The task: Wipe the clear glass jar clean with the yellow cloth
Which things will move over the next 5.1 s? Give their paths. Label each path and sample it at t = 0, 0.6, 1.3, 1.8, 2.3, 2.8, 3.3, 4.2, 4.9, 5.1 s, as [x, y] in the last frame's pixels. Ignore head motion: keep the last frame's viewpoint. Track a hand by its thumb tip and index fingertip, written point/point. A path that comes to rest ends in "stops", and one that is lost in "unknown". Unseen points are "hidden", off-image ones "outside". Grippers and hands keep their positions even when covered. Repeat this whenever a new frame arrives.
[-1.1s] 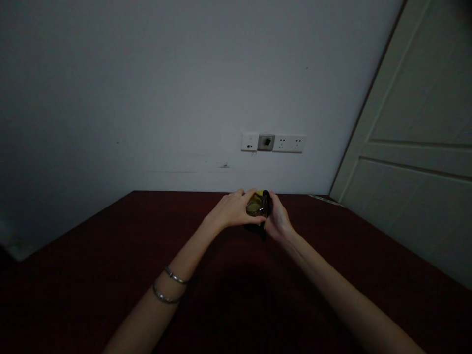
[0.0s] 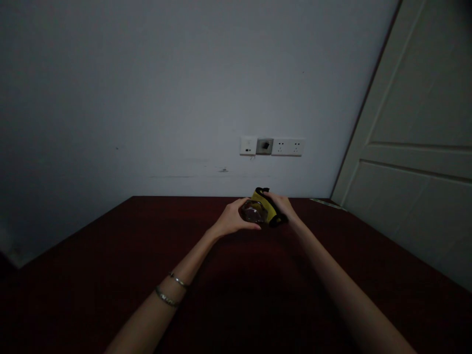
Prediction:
clear glass jar: [252, 212] [250, 211] [252, 214] [242, 206] [249, 208] [248, 204] [246, 203] [244, 201] stops
yellow cloth with black trim: [268, 207] [262, 209] [261, 209] [253, 212] [261, 204] [260, 203] [260, 201] [258, 203] [261, 198] [259, 198]
left hand: [261, 230]/[255, 201] [258, 224]/[252, 203] [253, 214]/[251, 207] [247, 210]/[238, 198] [254, 216]/[247, 202] [257, 217]/[248, 197] [254, 215]/[242, 196] [252, 207]/[242, 191] [254, 208]/[243, 189] [254, 208]/[238, 190]
right hand: [263, 193]/[264, 195] [260, 195]/[254, 199] [261, 200]/[256, 199] [256, 202]/[251, 203] [263, 195]/[257, 196] [260, 192]/[255, 192] [263, 188]/[256, 191] [262, 193]/[254, 193] [263, 188]/[258, 189] [263, 187]/[257, 188]

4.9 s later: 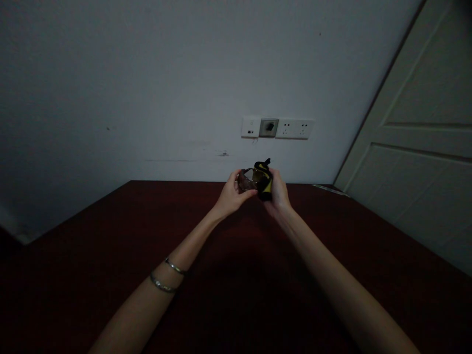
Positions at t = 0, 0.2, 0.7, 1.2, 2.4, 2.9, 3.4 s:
left hand: [257, 191]/[245, 171] [258, 191]/[240, 172] [260, 192]/[254, 174] [256, 184]/[240, 168] [254, 179]/[244, 164] [253, 189]/[253, 173] [256, 184]/[242, 167]

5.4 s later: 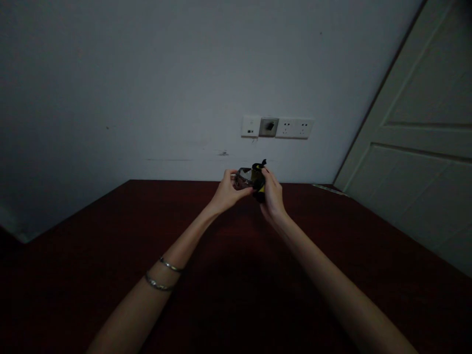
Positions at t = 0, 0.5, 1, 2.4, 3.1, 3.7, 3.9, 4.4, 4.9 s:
left hand: [255, 190]/[241, 173] [252, 189]/[251, 180] [251, 188]/[237, 174] [253, 185]/[252, 174] [253, 189]/[241, 168] [255, 191]/[251, 179] [252, 186]/[240, 172] [250, 193]/[247, 178] [247, 188]/[239, 172]

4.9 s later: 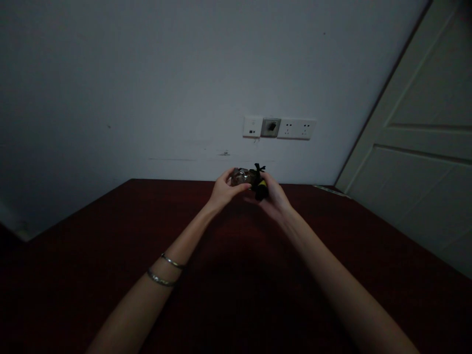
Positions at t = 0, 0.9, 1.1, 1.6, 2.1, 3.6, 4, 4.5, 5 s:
clear glass jar: [243, 178] [233, 191] [238, 196] [239, 201] [237, 197] [236, 197] [236, 197] [245, 203] [231, 196]
yellow cloth with black trim: [259, 183] [262, 178] [251, 182] [246, 186] [244, 185] [242, 196] [262, 195] [249, 191] [260, 201]
left hand: [249, 186]/[241, 170] [227, 180]/[241, 183] [234, 183]/[249, 191] [238, 185]/[251, 198] [233, 182]/[247, 189] [230, 186]/[241, 188] [236, 188]/[247, 190] [243, 188]/[259, 202] [227, 186]/[239, 187]
right hand: [258, 173]/[253, 174] [260, 178]/[257, 169] [261, 188]/[244, 174] [256, 192]/[236, 180] [257, 197]/[232, 184] [254, 205]/[225, 199] [278, 200]/[246, 199] [260, 196]/[235, 193] [265, 207]/[239, 197]

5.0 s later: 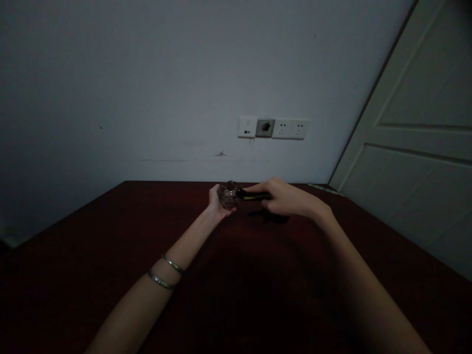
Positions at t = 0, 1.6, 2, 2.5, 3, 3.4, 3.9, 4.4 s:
clear glass jar: [229, 196] [231, 193] [232, 194] [239, 188] [238, 204] [273, 210] [336, 210] [329, 225]
yellow cloth with black trim: [257, 200] [238, 237] stops
left hand: [224, 185]/[237, 186] [228, 184]/[239, 184] [228, 185]/[237, 188] [221, 166]/[239, 177] [230, 224]/[239, 195] [271, 231]/[272, 199] [344, 230]/[334, 203] [340, 241]/[328, 217]
right hand: [264, 205]/[237, 196] [234, 209]/[234, 179] [234, 207]/[233, 181] [239, 200]/[241, 179] [239, 224]/[238, 192] [283, 232]/[275, 194] [351, 229]/[331, 196] [345, 241]/[325, 213]

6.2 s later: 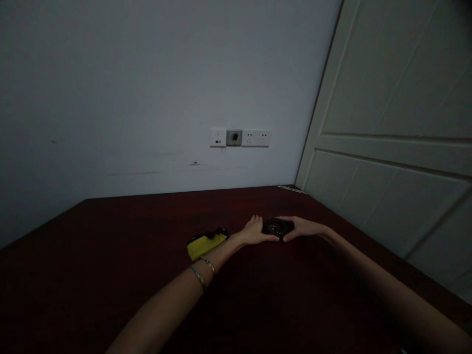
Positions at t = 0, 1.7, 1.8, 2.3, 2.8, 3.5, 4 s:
left hand: [280, 241]/[266, 220] [181, 229]/[178, 221] [181, 229]/[178, 221] [181, 229]/[178, 221] [180, 229]/[178, 221] [183, 219]/[179, 215] [262, 225]/[250, 207]
right hand: [285, 241]/[270, 219] [219, 222]/[220, 216] stops

